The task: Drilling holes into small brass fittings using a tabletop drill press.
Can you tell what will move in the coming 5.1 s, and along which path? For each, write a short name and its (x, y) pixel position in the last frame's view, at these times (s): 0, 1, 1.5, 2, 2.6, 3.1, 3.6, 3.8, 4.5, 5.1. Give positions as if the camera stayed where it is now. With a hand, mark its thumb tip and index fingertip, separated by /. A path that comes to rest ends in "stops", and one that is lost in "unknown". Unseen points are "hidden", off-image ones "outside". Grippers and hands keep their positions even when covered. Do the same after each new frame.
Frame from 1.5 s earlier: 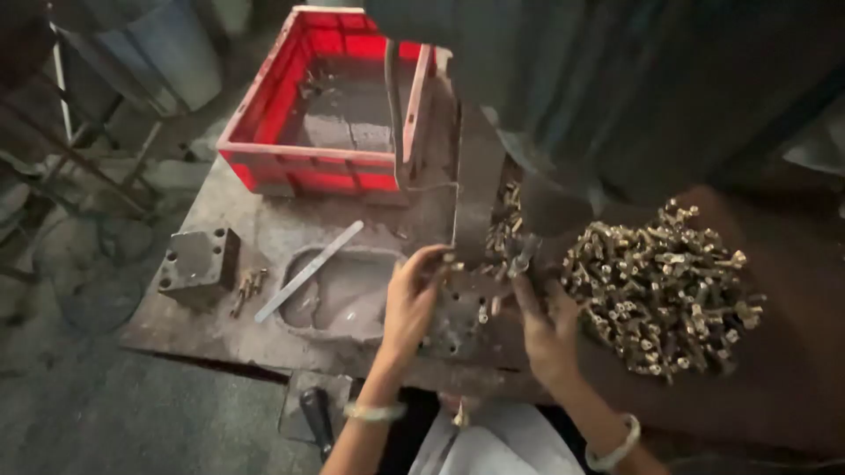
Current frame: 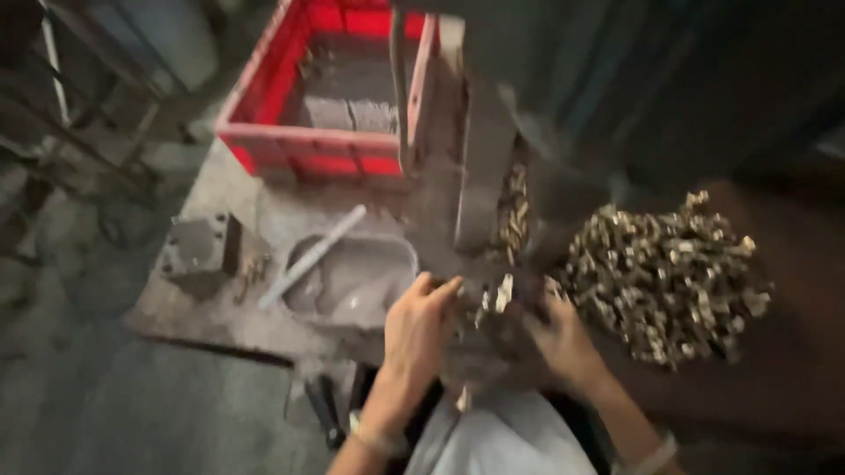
dark gripping tool: (526, 301) (550, 263) (532, 271) (533, 259) (549, 239) (545, 240) (545, 258) stops
brass fitting: (482, 306) (537, 238) (507, 262) (511, 250) (525, 239) (520, 241) (528, 242) (529, 251) stops
left hand: (454, 304)/(460, 279) (527, 262)/(524, 233) (564, 326)/(582, 298) (596, 294)/(607, 265) (500, 338)/(505, 315) (505, 316)/(518, 288) (435, 328)/(448, 306) (385, 301)/(393, 290) (441, 343)/(439, 334) (444, 306)/(440, 290)
right hand: (519, 319)/(514, 307) (535, 271)/(528, 258) (516, 283)/(513, 278) (510, 269)/(509, 257) (534, 257)/(517, 254) (530, 262)/(517, 251) (527, 260)/(515, 257) (528, 263)/(520, 253) (524, 266)/(516, 256) (524, 277)/(519, 261)

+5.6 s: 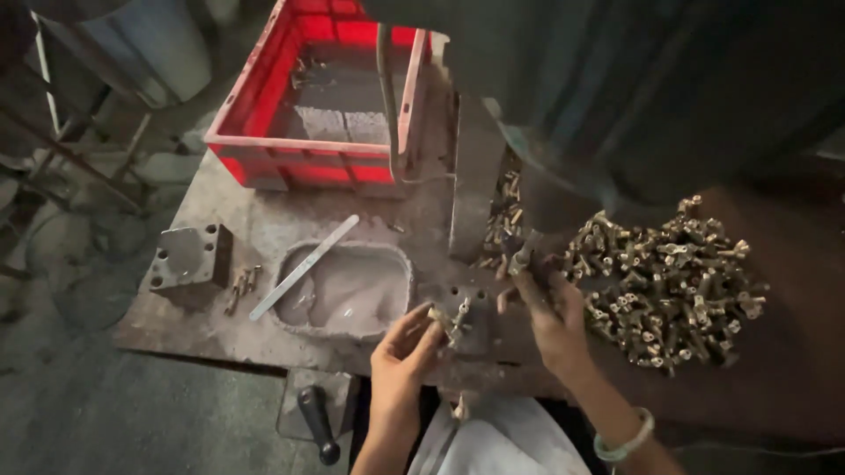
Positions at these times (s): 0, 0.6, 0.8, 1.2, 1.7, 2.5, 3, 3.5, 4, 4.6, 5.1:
dark gripping tool: (537, 270) (530, 286) (529, 289) (506, 339) (514, 289) (534, 269) (532, 278) (533, 284) (530, 268) (537, 274) (536, 277)
brass fitting: (520, 260) (509, 275) (506, 285) hidden hidden hidden hidden hidden hidden hidden hidden
brass fitting: (442, 321) hidden hidden hidden hidden (433, 302) stops
brass fitting: (461, 315) (461, 315) (461, 315) hidden hidden (515, 252) (511, 267) (509, 271) (511, 256) (517, 260) (518, 264)
brass fitting: hidden hidden hidden hidden hidden hidden hidden (499, 325) (459, 321) stops
left hand: (435, 325)/(432, 301) (491, 327)/(512, 287) (437, 318)/(450, 284) (401, 317)/(403, 305) (462, 342)/(472, 310) (496, 288)/(468, 244) (568, 342)/(563, 331) (504, 346)/(494, 321) (572, 343)/(581, 327) (409, 339)/(410, 321) (381, 325)/(387, 316)
right hand: (520, 274)/(511, 264) (517, 301)/(509, 293) (526, 311)/(522, 297) (518, 355)/(514, 331) (516, 325)/(507, 299) (516, 275)/(509, 275) (512, 284)/(504, 276) (514, 282)/(506, 285) (508, 277)/(518, 267) (518, 277)/(508, 267) (517, 288)/(505, 280)

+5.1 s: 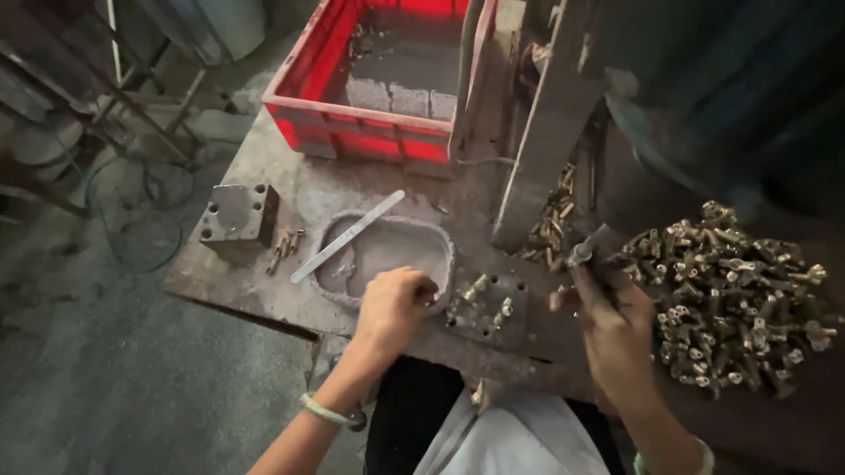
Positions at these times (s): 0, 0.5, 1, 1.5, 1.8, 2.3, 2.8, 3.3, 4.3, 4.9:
dark gripping tool: (598, 268) (593, 264) (597, 259) (594, 259) (596, 264) (572, 293) (525, 314) (572, 282) (590, 256) (604, 242)
brass fitting: (475, 288) (475, 288) (478, 280) (470, 288) (492, 312) (487, 296) (483, 280) stops
brass fitting: (581, 252) (575, 247) (580, 242) (575, 243) (578, 248) (548, 285) (446, 223) hidden hidden hidden
brass fitting: (503, 311) (503, 311) (503, 311) (503, 311) (503, 311) (503, 311) (503, 311) (550, 264) (552, 251) (567, 239)
brass fitting: hidden hidden hidden hidden hidden hidden hidden hidden (627, 357) (540, 315)
small brass pin: (429, 298) (486, 330) hidden hidden hidden hidden hidden hidden hidden hidden
left hand: (422, 299)/(428, 291) (476, 346)/(473, 334) (481, 313)/(475, 300) (477, 305)/(470, 284) (490, 322)/(479, 292) (490, 300)/(509, 262) (420, 280)/(419, 259) (555, 285)/(554, 256) (590, 355)/(593, 334) (497, 335)/(507, 294)
right hand: (575, 277)/(563, 267) (576, 265)/(566, 256) (581, 259)/(567, 250) (576, 261)/(565, 254) (577, 266)/(566, 257) (556, 302)/(549, 282) (555, 353)/(542, 324) (554, 292)/(547, 278) (571, 272)/(558, 273) (582, 258)/(567, 252)

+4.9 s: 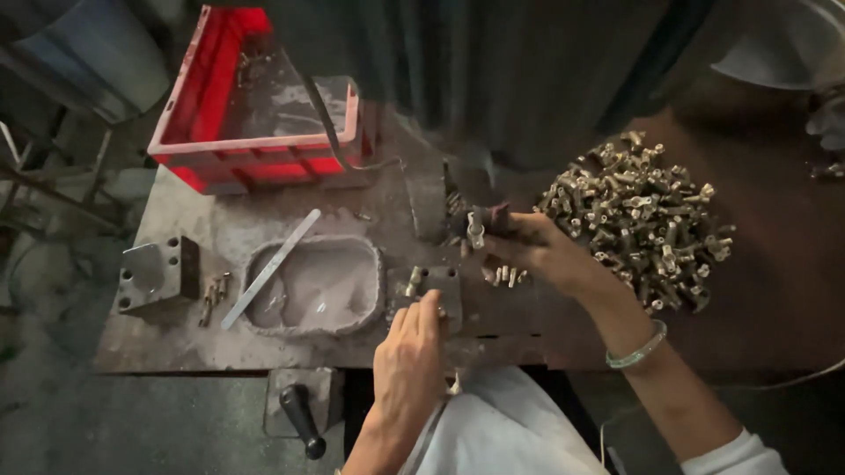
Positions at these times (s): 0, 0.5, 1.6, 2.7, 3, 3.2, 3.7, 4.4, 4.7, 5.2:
dark gripping tool: (502, 226) (494, 236) (494, 261) (489, 243) (494, 261) (502, 256) (501, 267) (452, 296) (501, 256) (492, 256)
brass fitting: (415, 280) (415, 280) (415, 280) (414, 274) (425, 316) (436, 324) (427, 311) (415, 295) stops
brass fitting: (475, 230) (469, 227) (456, 255) (462, 231) (468, 251) (476, 245) (471, 263) (220, 86) hidden hidden
brass fitting: (440, 313) (424, 313) (424, 313) (424, 313) (424, 313) (424, 313) (424, 313) (451, 269) (463, 251) (467, 251)
left hand: (432, 336)/(432, 295) (498, 305)/(501, 284) (379, 344)/(380, 334) (406, 299)/(405, 282) (414, 326)/(407, 301) (427, 334)/(417, 309) (427, 284)/(428, 254) (352, 295)/(353, 263) (468, 272)/(459, 243) (528, 336)/(532, 322)
right hand: (486, 245)/(473, 242) (481, 249)/(475, 246) (474, 265)/(465, 257) (471, 248)/(461, 246) (475, 263)/(465, 262) (482, 257)/(470, 253) (488, 281)/(479, 268) (483, 325)/(468, 312) (486, 275)/(479, 256) (472, 267)/(471, 263)

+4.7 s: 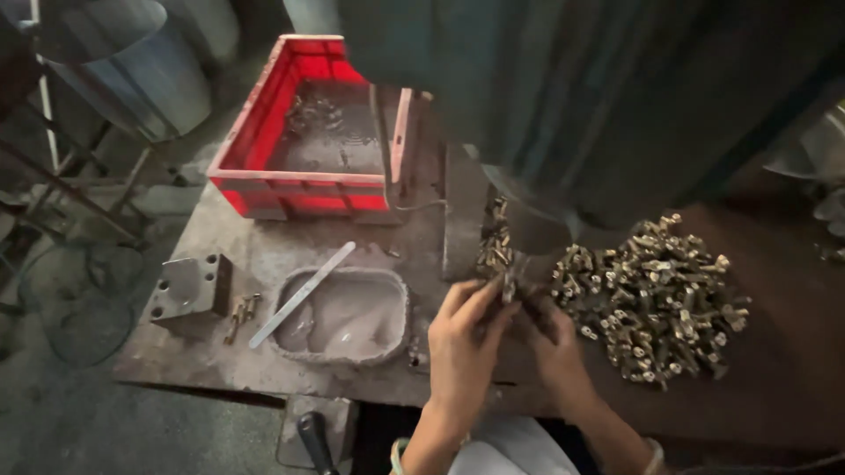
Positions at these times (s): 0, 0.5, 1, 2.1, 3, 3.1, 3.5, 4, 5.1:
dark gripping tool: (529, 298) (524, 296) (532, 279) (528, 297) (527, 298) (528, 293) (527, 299) (529, 295) (510, 376)
brass fitting: (508, 286) (515, 286) (520, 279) (508, 288) (487, 291) (488, 286) (493, 294) (504, 283) (479, 355)
brass fitting: hidden hidden (551, 375) (449, 350) stops
small brass pin: hidden hidden hidden hidden (420, 370) (437, 374) hidden hidden hidden
left hand: (506, 308)/(499, 279) (550, 381)/(554, 367) (540, 369)/(541, 353) (473, 397)/(474, 373) (416, 389)/(415, 376) (431, 396)/(427, 385) (433, 367)/(421, 358) (439, 333)/(434, 312) (460, 354)/(461, 331)
right hand: (514, 315)/(508, 296) (504, 305)/(502, 301) (518, 296)/(506, 287) (509, 299)/(502, 294) (510, 302)/(503, 295) (511, 301)/(504, 294) (512, 296)/(505, 289) (511, 297)/(504, 291) (509, 375)/(500, 360)

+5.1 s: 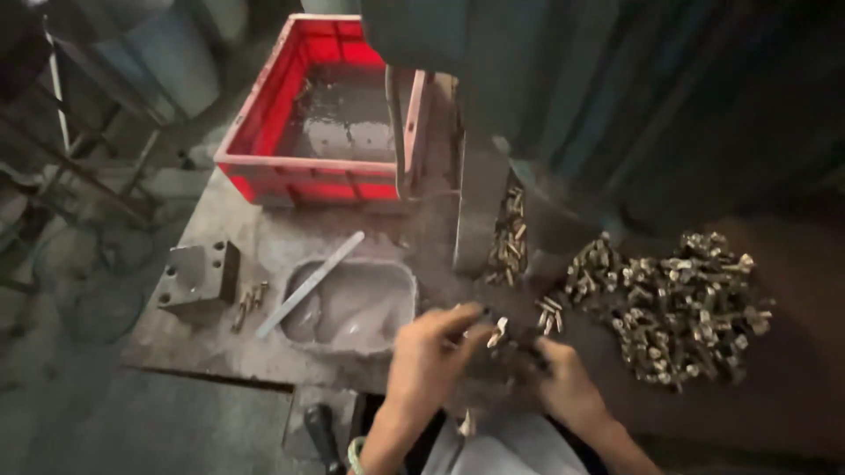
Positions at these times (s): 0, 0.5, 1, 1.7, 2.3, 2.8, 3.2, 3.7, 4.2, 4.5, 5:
dark gripping tool: (526, 354) (520, 350) (526, 303) (547, 292) (549, 254) (552, 269) (547, 266) (551, 281) (544, 270) (549, 276) (552, 274)
brass fitting: (465, 326) (465, 326) (503, 289) (518, 281) (518, 259) (528, 256) (529, 253) (534, 269) (526, 257) (531, 262) (532, 260)
small brass pin: hidden hidden hidden hidden hidden hidden hidden (401, 320) (467, 346) hidden hidden
left hand: (478, 331)/(479, 307) (415, 307)/(413, 275) (499, 313)/(491, 282) (578, 356)/(573, 343) (508, 339)/(514, 315) (565, 342)/(564, 341) (381, 323)/(387, 309) (391, 325)/(393, 313) (465, 358)/(461, 348) (462, 343)/(449, 333) (464, 315)/(461, 294)
right hand: (524, 353)/(516, 338) (528, 374)/(529, 344) (510, 318)/(508, 300) (524, 286)/(516, 286) (535, 274)/(520, 271) (528, 271)/(520, 264) (531, 285)/(521, 269) (531, 280)/(520, 276) (527, 274)/(518, 269) (532, 277)/(522, 272) (533, 277)/(523, 271)

